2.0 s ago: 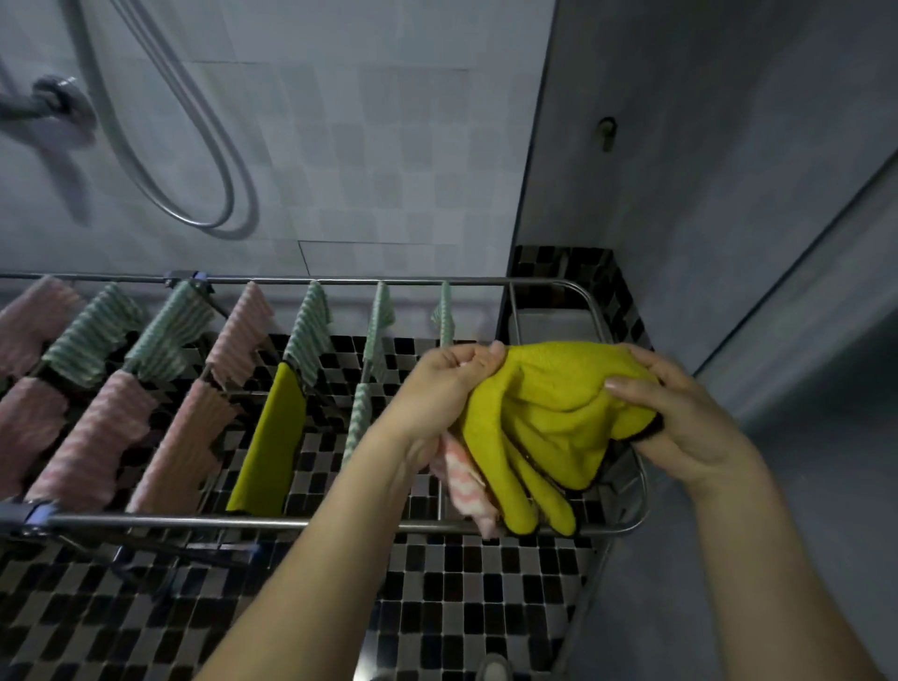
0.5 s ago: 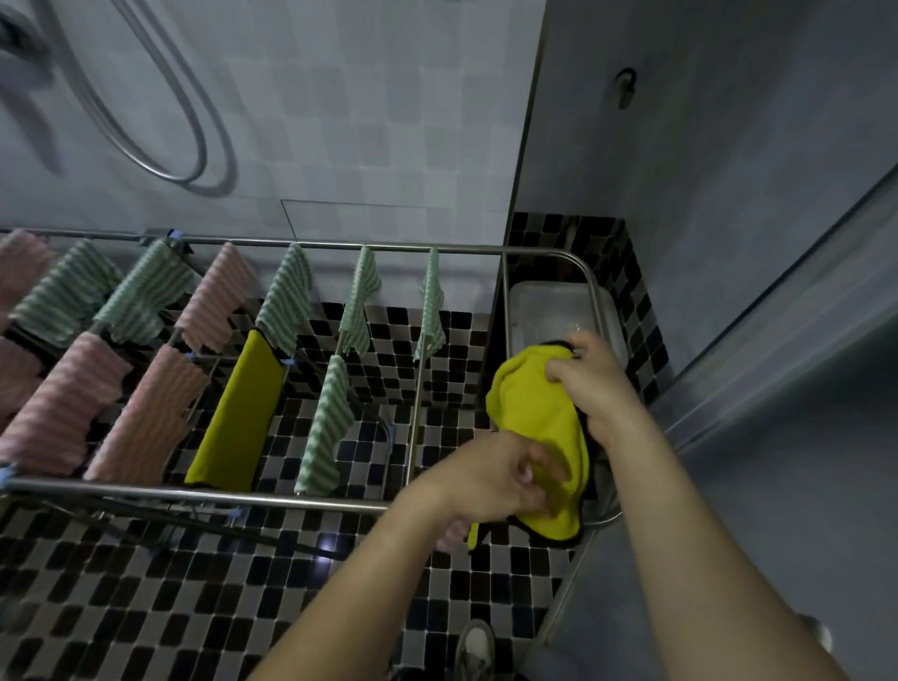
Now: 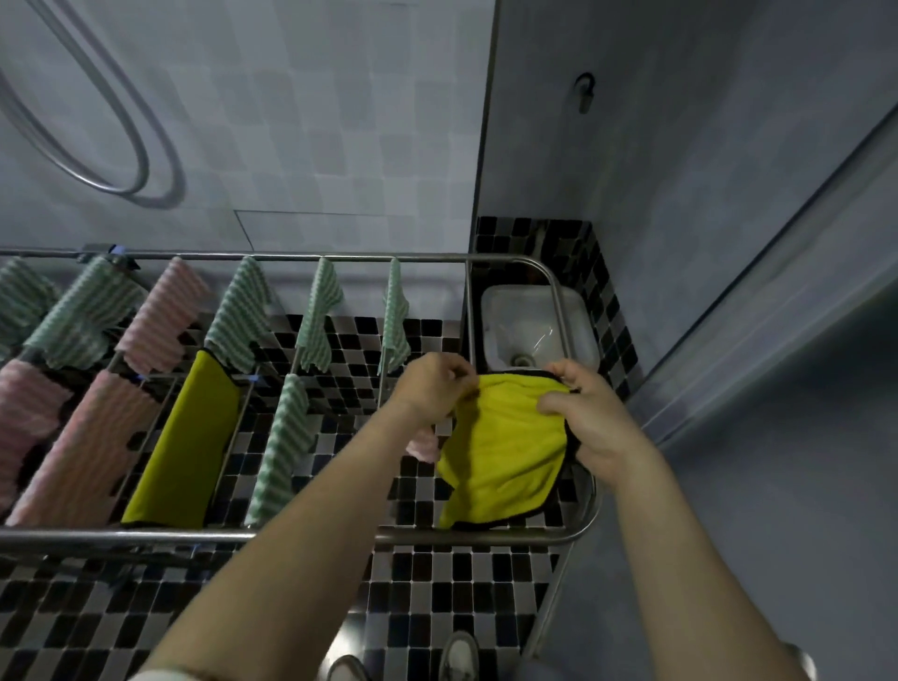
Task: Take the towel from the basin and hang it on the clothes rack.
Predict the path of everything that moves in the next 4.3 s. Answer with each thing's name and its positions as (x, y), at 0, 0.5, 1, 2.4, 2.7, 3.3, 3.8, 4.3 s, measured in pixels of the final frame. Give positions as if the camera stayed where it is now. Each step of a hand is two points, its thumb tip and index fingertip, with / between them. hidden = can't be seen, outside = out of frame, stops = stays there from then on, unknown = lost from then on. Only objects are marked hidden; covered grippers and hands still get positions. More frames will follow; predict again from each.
yellow towel with black trim: (502, 447) (492, 406) (480, 417) (474, 415) (473, 412) (459, 437) stops
pink and white striped towel: (422, 444) (446, 399) (397, 527) (440, 378) (442, 372) (447, 418) (429, 422) (419, 463)
left hand: (475, 378)/(476, 379) (476, 338)/(475, 326) (481, 497)/(476, 502) (468, 325)/(478, 315) (460, 318)/(471, 297) (463, 355)/(459, 366) (397, 389)/(413, 363) (441, 389)/(421, 390)
right hand: (536, 410)/(531, 384) (552, 398)/(555, 385) (472, 509)/(489, 516) (474, 477)/(476, 485) (471, 486)/(481, 506) (463, 422)/(448, 397) (442, 449)/(453, 404) (406, 431)/(397, 400)

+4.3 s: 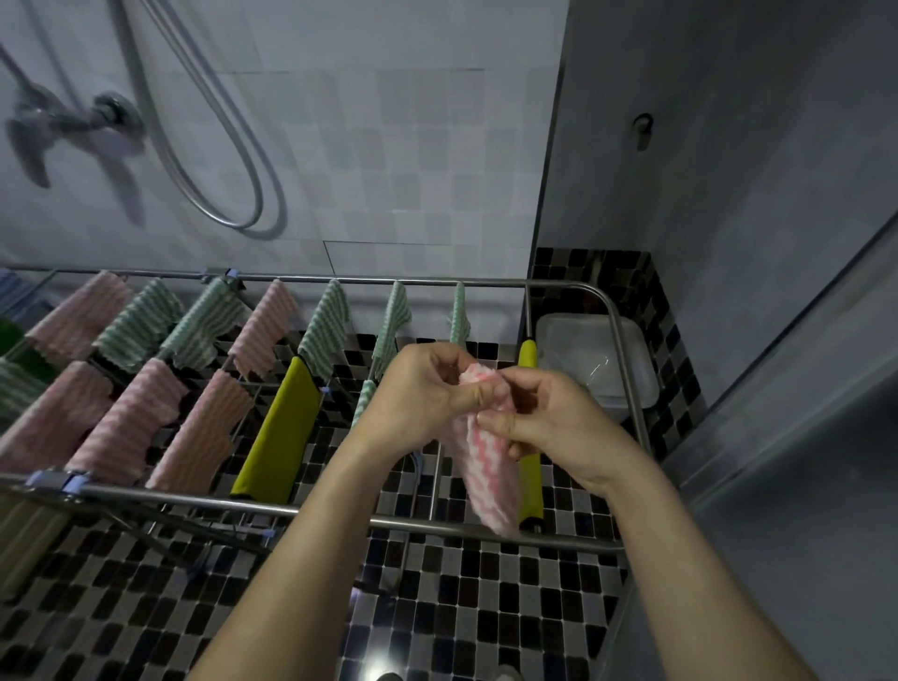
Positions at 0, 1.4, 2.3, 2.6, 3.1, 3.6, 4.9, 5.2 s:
pink and white striped towel: (485, 449) (390, 412) (433, 429) (433, 455) (432, 437) (432, 439) hidden hidden
left hand: (507, 384)/(487, 387) (396, 386)/(385, 378) (368, 444)/(404, 449) (389, 490)/(412, 495) (436, 490)/(437, 480) (436, 501)/(443, 454) outside outside
right hand: (474, 421)/(467, 394) (479, 371)/(453, 384) (517, 449)/(502, 458) (493, 475)/(481, 475) (439, 401)/(437, 425) (445, 389)/(438, 392) outside outside

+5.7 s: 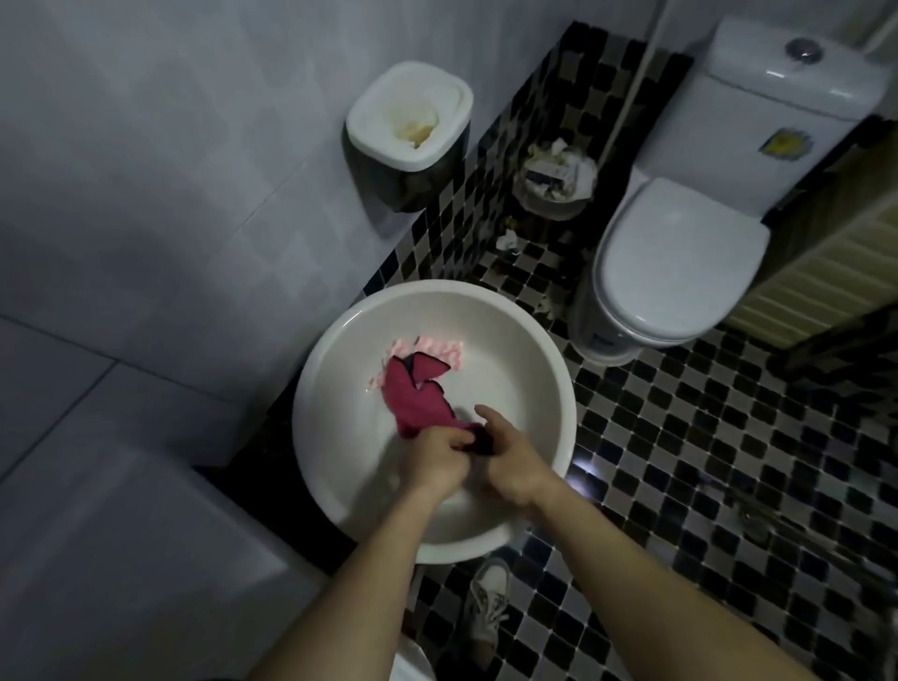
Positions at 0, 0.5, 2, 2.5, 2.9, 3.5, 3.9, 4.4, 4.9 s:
pink and white striped towel: (428, 350) (424, 355) outside hidden hidden hidden hidden outside outside
magenta and dark gray towel: (424, 400) (493, 418) outside hidden hidden hidden hidden outside outside
left hand: (468, 457)/(487, 448) (431, 384)/(433, 368) outside unknown
right hand: (478, 469)/(470, 409) (501, 382)/(508, 417) unknown

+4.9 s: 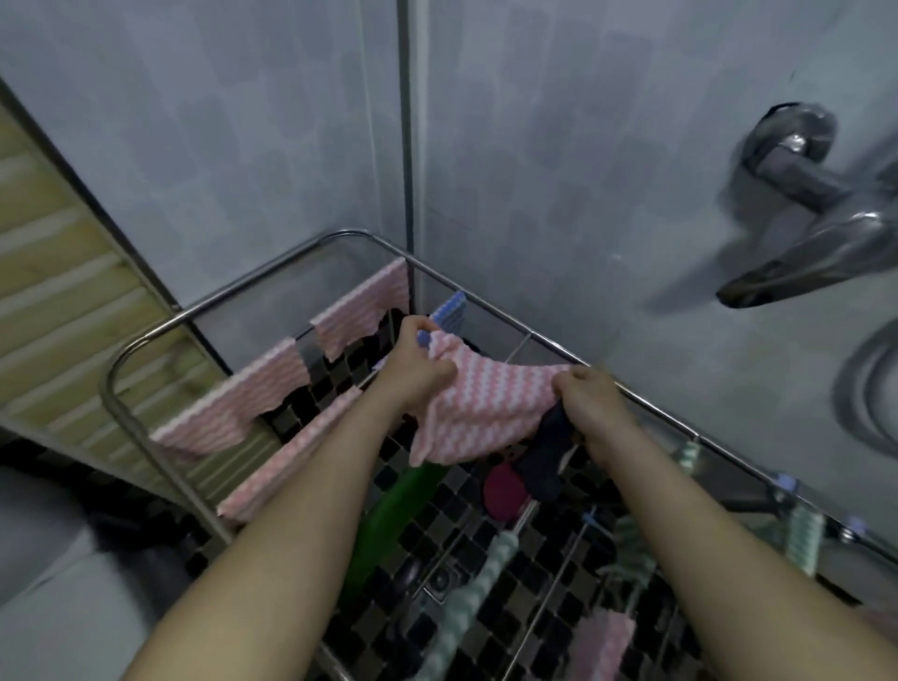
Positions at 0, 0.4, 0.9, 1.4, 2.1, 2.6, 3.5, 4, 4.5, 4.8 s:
pink and white striped towel: (480, 403) (488, 390) (478, 380) (482, 396) (495, 381) stops
magenta and dark gray towel: (530, 466) (531, 453) (533, 438) (513, 417) (536, 398) (633, 495) outside hidden hidden hidden
left hand: (446, 365)/(441, 334) (446, 336)/(457, 319) (476, 323)/(469, 350) (467, 356)/(467, 337) (515, 394)/(525, 393) (616, 461)/(635, 463) outside unknown
right hand: (560, 386)/(551, 392) (566, 385)/(570, 383) (524, 356)/(530, 385) (506, 351)/(509, 351) (547, 347)/(542, 347) (675, 421)/(660, 417) unknown

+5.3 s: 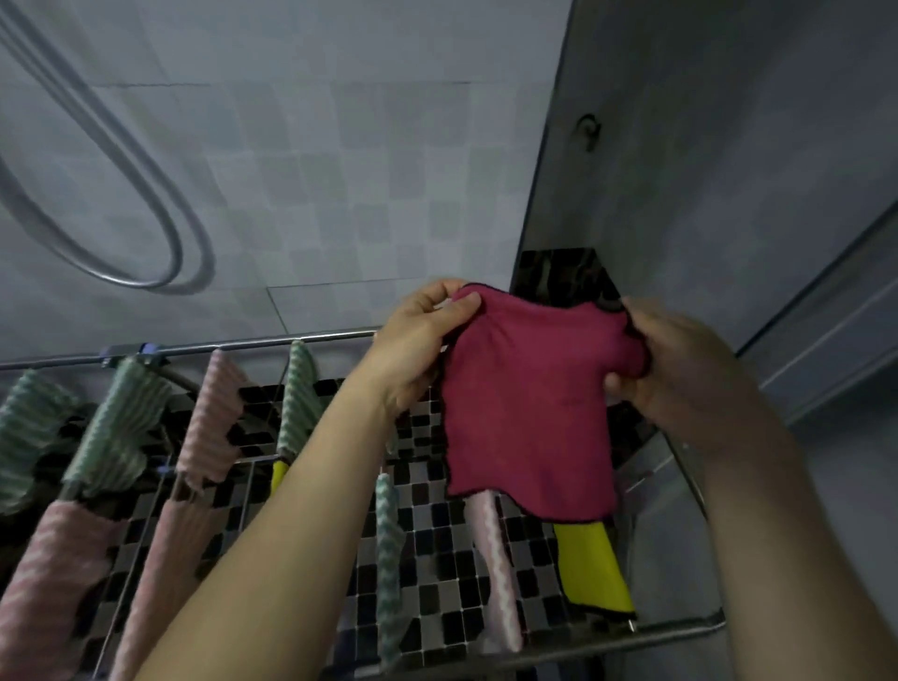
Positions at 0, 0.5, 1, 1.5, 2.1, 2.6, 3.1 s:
magenta and dark gray towel: (533, 404) (527, 345) (569, 352) (543, 359) (541, 343) (548, 366) (545, 361)
left hand: (483, 297)/(487, 297) (515, 275)/(535, 270) (562, 293)/(579, 272) (550, 408)/(545, 386) (543, 382)/(543, 370) (545, 416)/(553, 409) (555, 417)/(560, 415)
right hand: (611, 301)/(598, 304) (568, 346)/(553, 349) (616, 383)/(598, 383) (542, 329)/(541, 323) (565, 389)/(559, 376) (550, 334)/(546, 329) (536, 296)/(539, 304)

